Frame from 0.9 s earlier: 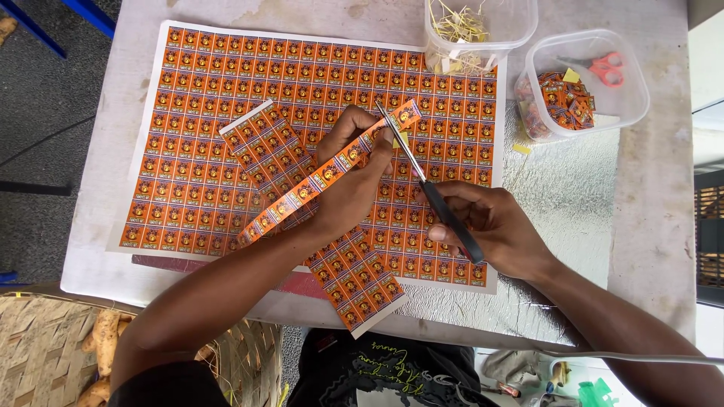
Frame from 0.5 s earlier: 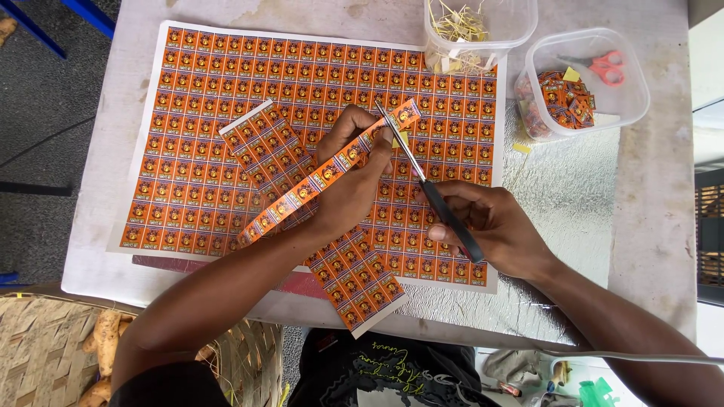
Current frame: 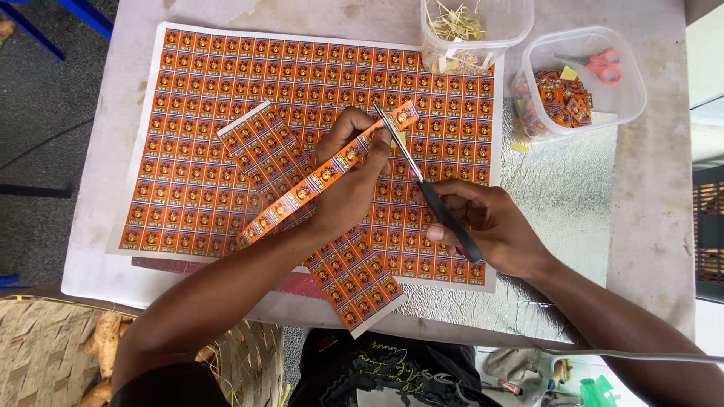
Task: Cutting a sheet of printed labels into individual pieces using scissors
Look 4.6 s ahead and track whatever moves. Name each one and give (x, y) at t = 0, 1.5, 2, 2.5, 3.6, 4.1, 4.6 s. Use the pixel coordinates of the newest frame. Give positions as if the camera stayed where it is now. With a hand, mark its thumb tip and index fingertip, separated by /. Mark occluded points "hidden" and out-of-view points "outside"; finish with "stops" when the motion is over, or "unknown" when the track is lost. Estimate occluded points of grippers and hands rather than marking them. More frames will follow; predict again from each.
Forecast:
left hand: (383, 130)/(384, 145) (389, 134)/(388, 151) (392, 140)/(393, 157) (393, 141)/(393, 157) (392, 143)/(392, 158) (398, 145)/(396, 159) (398, 145)/(394, 161)

